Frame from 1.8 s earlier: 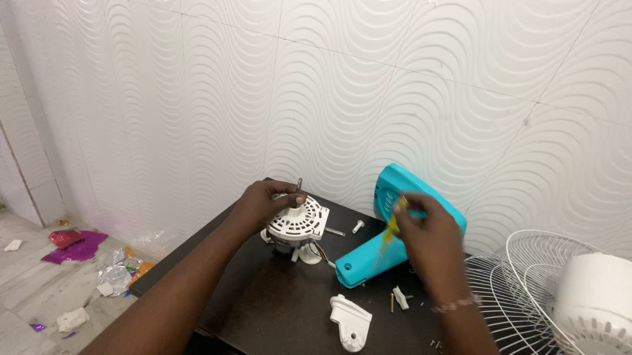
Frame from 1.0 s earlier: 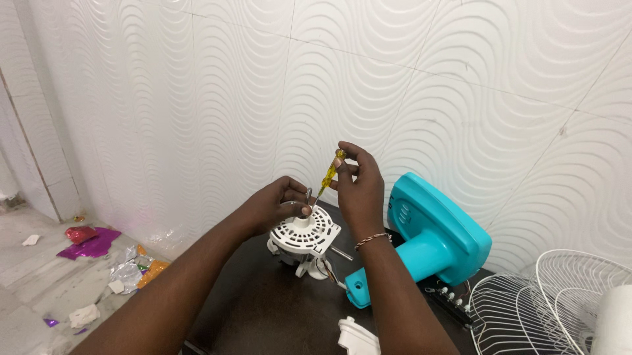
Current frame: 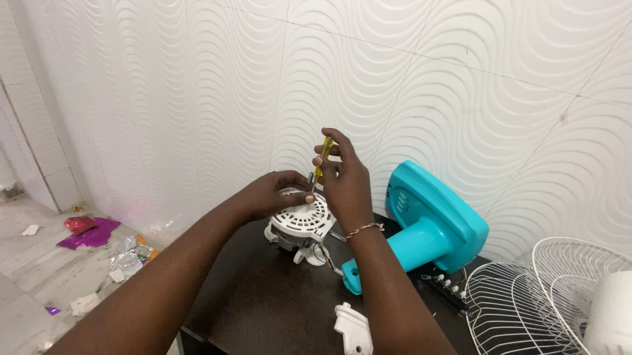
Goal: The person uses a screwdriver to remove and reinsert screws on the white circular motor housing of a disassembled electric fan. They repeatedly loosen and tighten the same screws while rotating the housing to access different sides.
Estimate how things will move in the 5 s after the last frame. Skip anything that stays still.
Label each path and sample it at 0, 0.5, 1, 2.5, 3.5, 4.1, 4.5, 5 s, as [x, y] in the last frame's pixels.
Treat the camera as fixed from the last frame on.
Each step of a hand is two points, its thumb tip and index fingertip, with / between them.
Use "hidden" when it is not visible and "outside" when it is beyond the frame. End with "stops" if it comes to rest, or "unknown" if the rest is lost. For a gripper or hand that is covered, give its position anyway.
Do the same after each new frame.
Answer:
left hand: [314, 200]/[309, 190] [313, 216]/[308, 177] [314, 216]/[310, 179] [314, 214]/[310, 182] [312, 217]/[307, 187] [313, 217]/[307, 183] [315, 220]/[313, 167] [315, 218]/[305, 169]
right hand: [316, 158]/[324, 129] [322, 151]/[329, 127] [318, 141]/[320, 126] [317, 148]/[322, 133] [313, 155]/[323, 136] [314, 153]/[326, 134] [317, 152]/[318, 129] [331, 153]/[327, 130]

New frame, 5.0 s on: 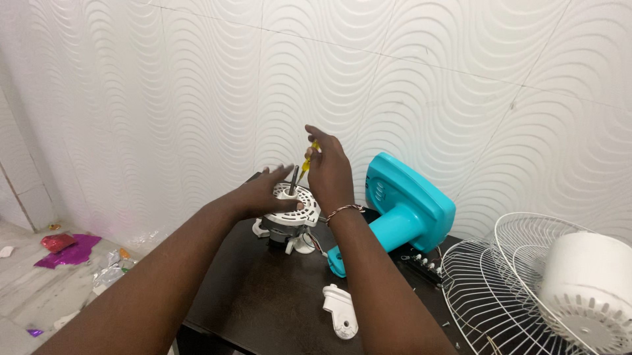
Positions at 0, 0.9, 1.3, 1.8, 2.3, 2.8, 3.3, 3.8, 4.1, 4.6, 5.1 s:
yellow screwdriver: [307, 162] [304, 158] [308, 156] [307, 159] [311, 166] [303, 155] [297, 156] [295, 158] [306, 162] [300, 162] [297, 161]
left hand: [302, 210]/[290, 165] [302, 213]/[295, 185] [290, 203]/[293, 190] [301, 207]/[290, 190] [298, 207]/[293, 190] [287, 194]/[279, 180] stops
right hand: [312, 148]/[308, 127] [301, 152]/[299, 127] [303, 151]/[307, 121] [306, 158]/[302, 129] [303, 160]/[306, 140] [306, 153]/[299, 126] [289, 158]/[294, 129] [282, 150]/[289, 131] [297, 154]/[303, 135] [298, 148]/[296, 132] [287, 153]/[291, 137]

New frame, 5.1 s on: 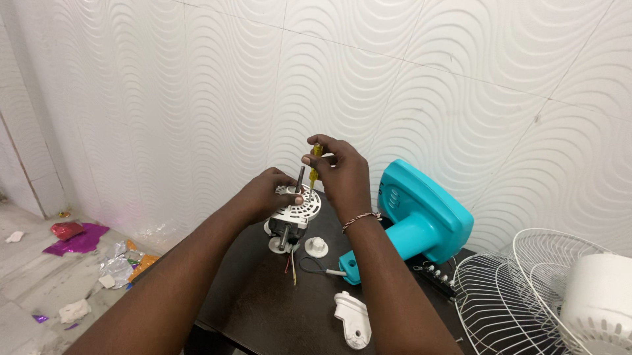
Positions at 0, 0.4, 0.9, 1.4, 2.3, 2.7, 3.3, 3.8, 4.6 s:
white circular fan motor housing: [294, 211] [296, 210] [295, 211] [294, 209] [290, 210] [288, 211] [286, 214] [289, 212] [299, 223]
yellow screwdriver: [314, 167] [321, 165] [317, 168] [321, 166] [360, 197] [400, 305] [376, 322] stops
left hand: [301, 203]/[295, 188] [303, 204]/[298, 187] [303, 203]/[298, 187] [303, 202]/[296, 187] [298, 204]/[293, 190] [295, 203]/[290, 189] [294, 207]/[288, 191] [296, 207]/[292, 192] [308, 222]/[309, 197]
right hand: [305, 159]/[310, 143] [315, 159]/[323, 138] [318, 152]/[316, 133] [316, 158]/[320, 129] [360, 198]/[376, 187] [394, 308]/[398, 297] [368, 330]/[368, 315] [386, 309]/[389, 299] [367, 275]/[355, 262]

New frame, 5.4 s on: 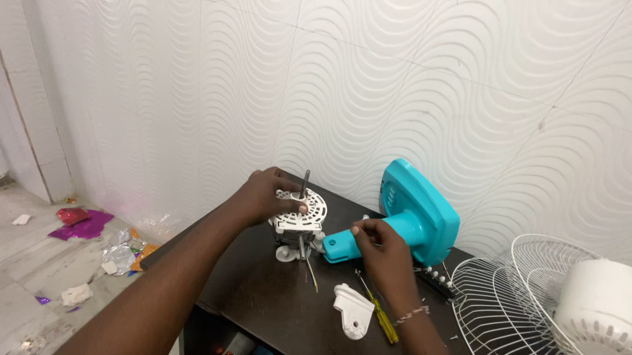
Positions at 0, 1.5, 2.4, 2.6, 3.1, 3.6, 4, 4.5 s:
white circular fan motor housing: [298, 216] [309, 237] stops
small metal screw: [354, 228] [326, 234] [324, 234] [325, 229] [328, 216] stops
left hand: [305, 215]/[300, 193] [296, 231]/[286, 215] [298, 228]/[292, 207] [297, 229]/[292, 209] [296, 226]/[289, 210] [270, 209]/[291, 208] [286, 216]/[290, 209] [291, 219]/[289, 209]
right hand: [356, 230]/[358, 228] [324, 232]/[325, 225] [326, 238]/[324, 229] [347, 227]/[344, 213] [329, 216]/[333, 211] [330, 220]/[330, 214] [329, 221]/[328, 214] [330, 224]/[332, 217]

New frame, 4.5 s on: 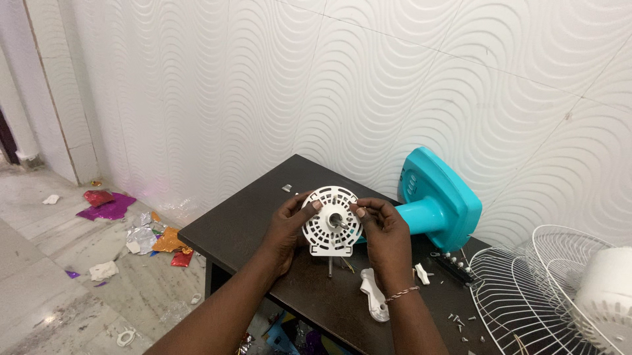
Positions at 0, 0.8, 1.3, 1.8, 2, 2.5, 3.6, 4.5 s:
small metal screw: [352, 205] [349, 196] [339, 197] [335, 199] [336, 198] [336, 201] [338, 202] [344, 204]
left hand: [319, 205]/[314, 197] [321, 209]/[316, 197] [319, 206]/[315, 195] [319, 207]/[315, 195] [321, 207]/[315, 195] [321, 207]/[315, 194] [335, 200]/[320, 200] [338, 201]/[320, 195]
right hand: [357, 211]/[358, 204] [351, 200]/[352, 196] [344, 201]/[339, 200] [337, 202]/[340, 199] [339, 203]/[341, 201] [337, 204]/[338, 202] [337, 206]/[343, 206] [347, 206]/[349, 207]

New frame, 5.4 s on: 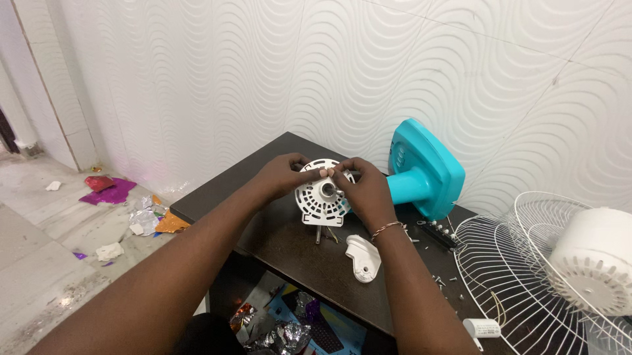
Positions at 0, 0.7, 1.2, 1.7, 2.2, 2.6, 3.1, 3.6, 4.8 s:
white circular fan motor housing: [324, 191] [324, 195] [310, 189] [308, 192] [309, 192] [309, 195] stops
left hand: [325, 175]/[309, 171] [324, 177]/[310, 168] [306, 165]/[305, 163] [304, 170]/[302, 165] [306, 170]/[301, 165] [310, 177]/[306, 173] [288, 160]/[309, 175] [283, 160]/[303, 172] [308, 179]/[304, 178]
right hand: [330, 173]/[339, 175] [331, 181]/[332, 174] [322, 178]/[325, 169] [313, 207]/[328, 185] [313, 198]/[318, 187] [316, 200]/[320, 192] [314, 204]/[322, 200] [317, 204]/[325, 200] [318, 200]/[325, 194]

